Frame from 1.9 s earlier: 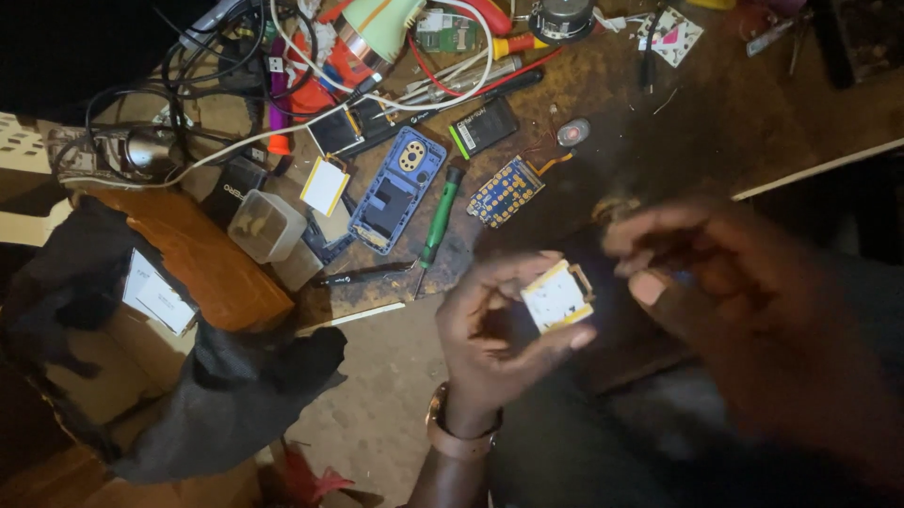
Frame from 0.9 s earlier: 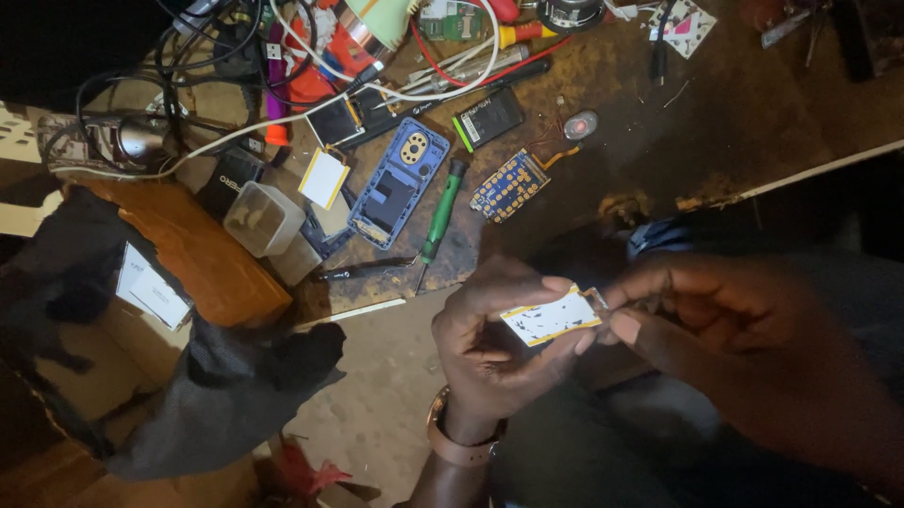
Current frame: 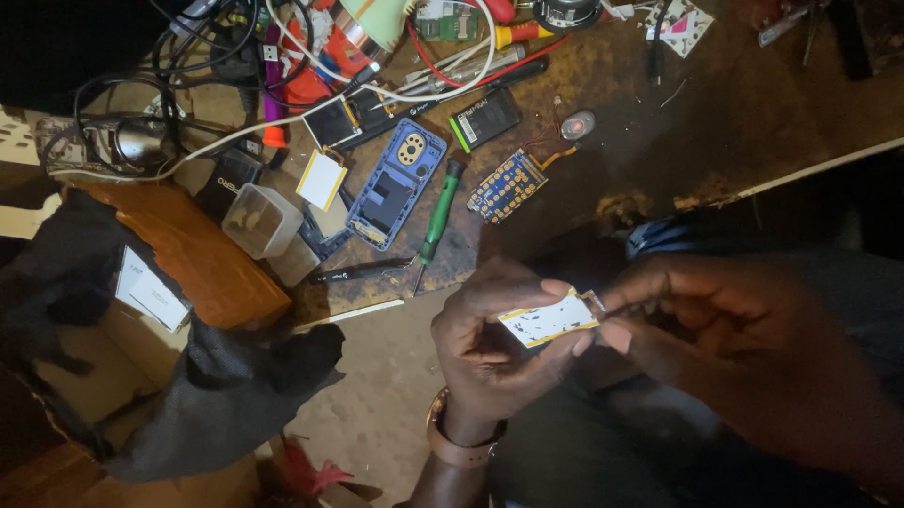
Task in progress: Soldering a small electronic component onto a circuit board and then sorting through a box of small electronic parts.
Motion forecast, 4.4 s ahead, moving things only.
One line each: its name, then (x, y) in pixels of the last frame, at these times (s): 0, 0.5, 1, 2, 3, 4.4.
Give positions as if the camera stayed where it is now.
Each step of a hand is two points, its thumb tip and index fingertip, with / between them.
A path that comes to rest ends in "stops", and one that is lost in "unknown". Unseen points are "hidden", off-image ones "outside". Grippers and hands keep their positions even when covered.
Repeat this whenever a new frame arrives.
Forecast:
small LCD with speckled white back: (547, 319) (547, 319) (538, 305) (418, 208) (78, 391) hidden
left hand: (585, 330)/(551, 292) (586, 330)/(552, 294) (569, 328)/(529, 275) (409, 239)/(413, 208) (74, 400)/(47, 365) (21, 254)/(42, 254)
right hand: (608, 339)/(599, 330) (607, 338)/(597, 327) (625, 317)/(603, 307) (569, 321)/(573, 260) (656, 242)/(631, 172) (669, 255)/(627, 183)

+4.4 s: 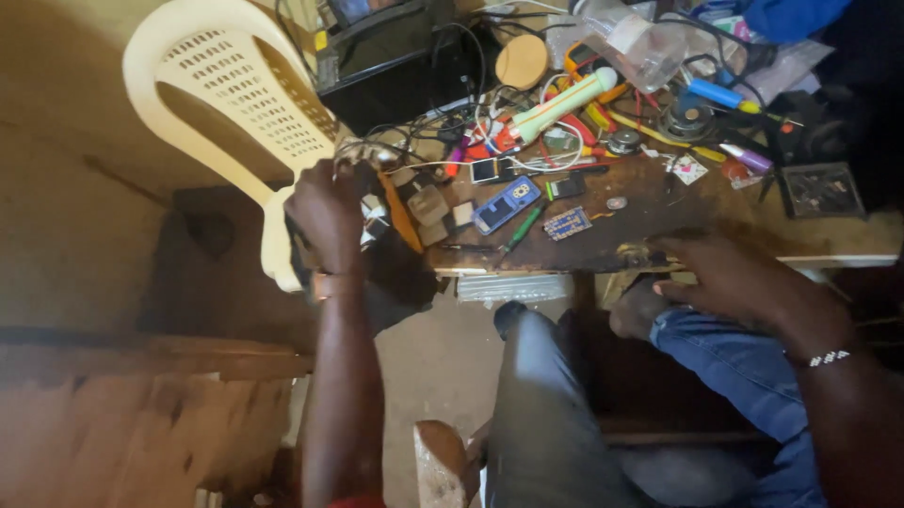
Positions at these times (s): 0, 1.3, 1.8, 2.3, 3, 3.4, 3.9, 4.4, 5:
left hand: (345, 171)/(347, 177) (470, 474)/(410, 429) (469, 470)/(413, 432) (473, 474)/(437, 448) (469, 474)/(417, 439) (470, 466)/(429, 439) (352, 310)/(330, 270) (362, 301)/(346, 288) (355, 313)/(360, 298)
right hand: (661, 289)/(643, 241) (669, 374)/(662, 311) unknown

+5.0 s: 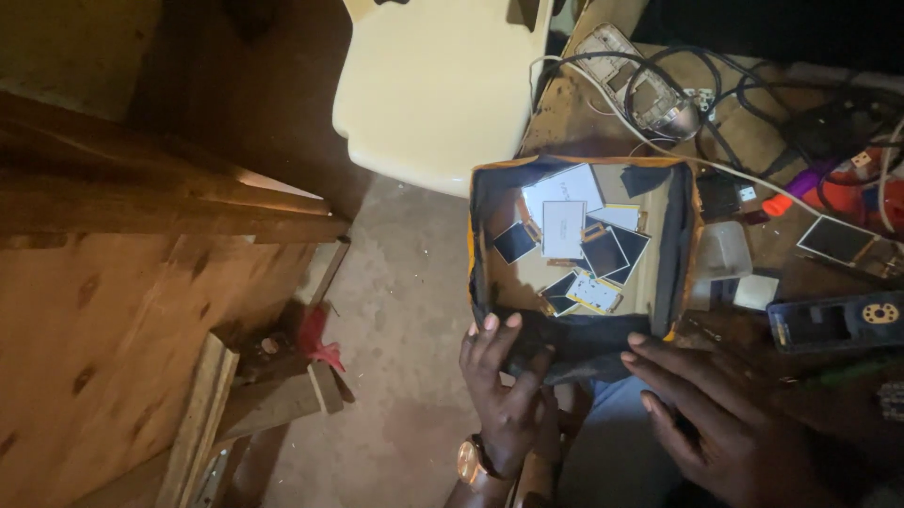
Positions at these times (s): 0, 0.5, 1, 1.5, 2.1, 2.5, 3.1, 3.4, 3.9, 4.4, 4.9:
black and orange cardboard box: (579, 265) (567, 290) outside outside outside outside outside outside outside outside outside
small dark LCD with white frame: (603, 253) (603, 253) (603, 253) (603, 253) (603, 253) outside outside outside outside outside outside
left hand: (534, 364)/(551, 351) (514, 368)/(469, 299) outside outside outside outside outside outside outside outside outside
right hand: (642, 393)/(623, 358) (655, 412)/(638, 406) outside outside outside outside outside outside outside outside outside

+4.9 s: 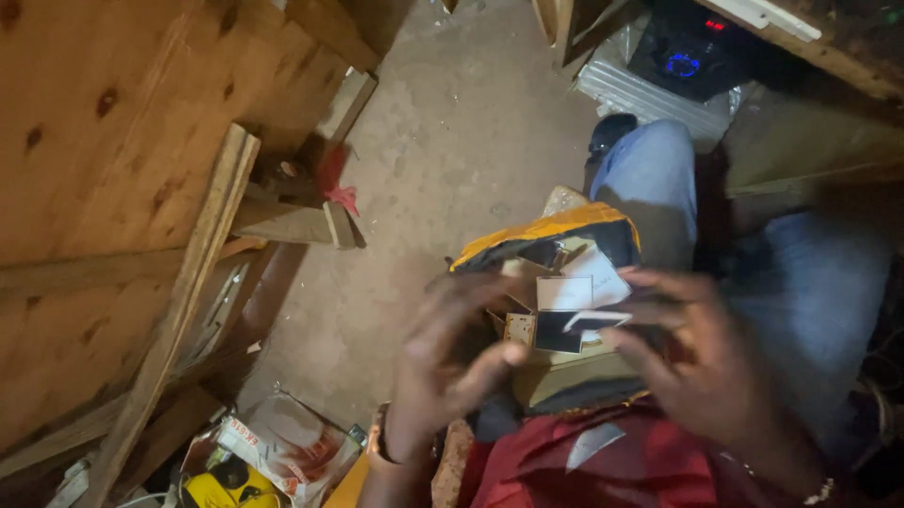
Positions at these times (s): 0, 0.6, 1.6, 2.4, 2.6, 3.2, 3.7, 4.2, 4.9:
small LCD with speckled white back: (518, 330) (518, 330) (518, 330) (518, 330) (518, 330) (537, 334) (554, 337) (620, 364) (581, 391)
small dark LCD with white frame: (596, 322) (425, 294) (433, 286) (437, 292) (437, 295) (438, 294) (448, 302) (522, 367) (523, 393)
small LCD with yellow-edged white back: hidden hidden (575, 381) hidden hidden hidden (591, 314) (676, 348) (638, 393)
left hand: (526, 343)/(512, 279) (410, 279)/(431, 280) (422, 273)/(442, 271) (425, 274)/(443, 274) (425, 278)/(441, 278) (428, 280)/(443, 280) (455, 293)/(435, 298) (576, 396)/(563, 342) (590, 428)/(570, 364)
right hand: (609, 344)/(630, 278) (527, 308)/(510, 298) (591, 376)/(568, 281) (565, 314)/(530, 282) (528, 323)/(506, 315) (519, 343)/(509, 335) (559, 330)/(558, 303) (645, 357)/(644, 324) (618, 420)/(620, 297)

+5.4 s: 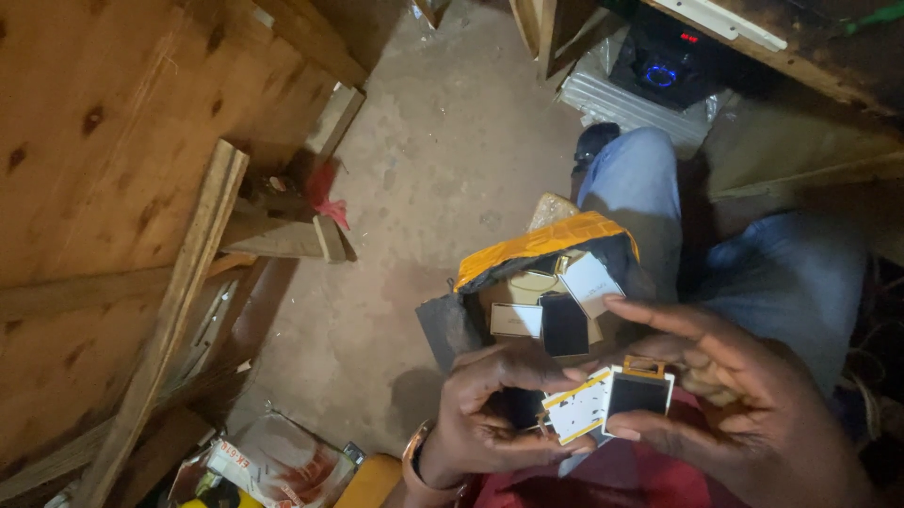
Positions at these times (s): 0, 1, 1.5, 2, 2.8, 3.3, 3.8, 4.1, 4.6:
small LCD with speckled white back: (579, 406) (542, 399) (542, 402) (549, 407) (562, 399) (525, 351) (484, 325) (489, 310) (483, 302)
small dark LCD with white frame: (517, 406) (494, 385) (493, 385) (497, 389) (501, 397) (491, 361) (449, 347) (455, 332) (453, 326)
small LCD with yellow-edged white back: (637, 402) (644, 398) (652, 422) (657, 425) (646, 423) (535, 346) (492, 320) (497, 303) (489, 297)
left hand: (589, 446)/(570, 376) (545, 441)/(522, 366) (543, 446)/(523, 367) (550, 449)/(533, 370) (569, 438)/(555, 365) (554, 380)/(525, 320) (507, 352)/(476, 305) (508, 336)/(482, 288) (500, 322)/(476, 279)
right hand: (614, 431)/(608, 306) (625, 415)/(618, 305) (651, 422)/(658, 430) (655, 427)/(665, 432) (641, 416)/(637, 415) (566, 381)/(543, 340) (757, 299)/(740, 251) (563, 358)/(581, 277) (592, 324)/(578, 250)

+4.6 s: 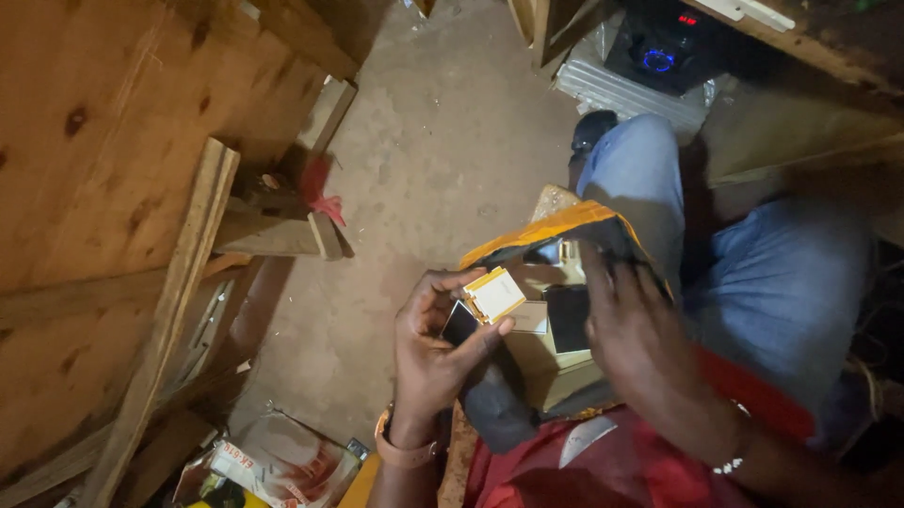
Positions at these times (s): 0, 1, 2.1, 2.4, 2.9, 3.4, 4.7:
black and orange cardboard box: (558, 319) (558, 319) (558, 319) (558, 319) (558, 319) (558, 319) (578, 334)
larger LCD with white back: hidden hidden (618, 289) (595, 276) (585, 287) (582, 270) (582, 270)
black LCD with thin white rim: (569, 319) (535, 350) stops
left hand: (508, 319)/(482, 276) (508, 312)/(474, 275) (507, 316)/(475, 275) (508, 315)/(477, 275) (503, 316)/(473, 275) (505, 314)/(475, 274) (520, 326)/(531, 259)
right hand: (599, 317)/(585, 242) (567, 346)/(558, 292) (638, 311)/(629, 287) (620, 309)/(585, 268) (617, 316)/(583, 278) (667, 287)/(652, 249) (653, 323)/(643, 283)

